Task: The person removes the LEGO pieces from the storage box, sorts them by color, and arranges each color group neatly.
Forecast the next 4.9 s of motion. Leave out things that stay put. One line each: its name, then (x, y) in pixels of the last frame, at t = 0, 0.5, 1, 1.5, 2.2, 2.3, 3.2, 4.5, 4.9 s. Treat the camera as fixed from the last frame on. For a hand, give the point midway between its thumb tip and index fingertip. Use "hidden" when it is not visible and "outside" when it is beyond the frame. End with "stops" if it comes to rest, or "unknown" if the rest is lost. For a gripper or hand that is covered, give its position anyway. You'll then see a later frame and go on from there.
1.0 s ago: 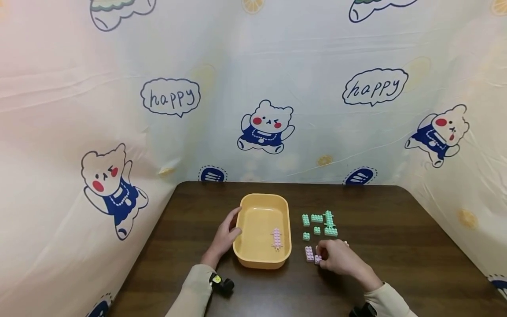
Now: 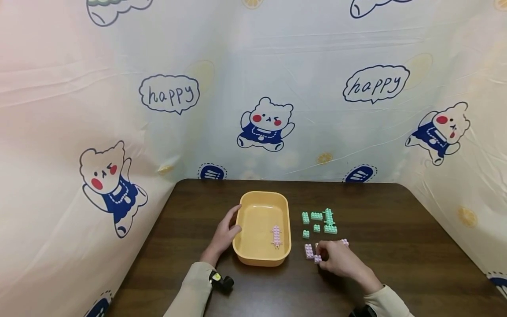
right hand: (314, 261) (312, 249) (301, 232) (289, 226) (271, 227) (269, 227) (264, 232) (268, 237) (269, 237)

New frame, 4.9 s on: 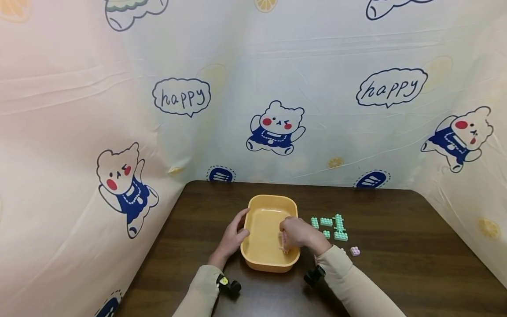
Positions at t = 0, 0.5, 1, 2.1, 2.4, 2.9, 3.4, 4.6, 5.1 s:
long pink brick with axle pegs: (284, 241) (283, 241) (283, 242) (282, 241) (281, 241) (281, 237) (285, 232) (331, 243) (356, 255)
right hand: (278, 241) (278, 244) (277, 246) (273, 243) (273, 241) (272, 236) (277, 231) (322, 240) (347, 253)

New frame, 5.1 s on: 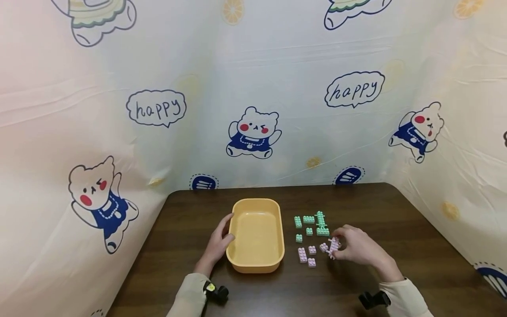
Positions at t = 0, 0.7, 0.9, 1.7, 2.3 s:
long pink brick with axle pegs: (334, 247) (344, 256) (346, 258) stops
right hand: (327, 247) (336, 257) stops

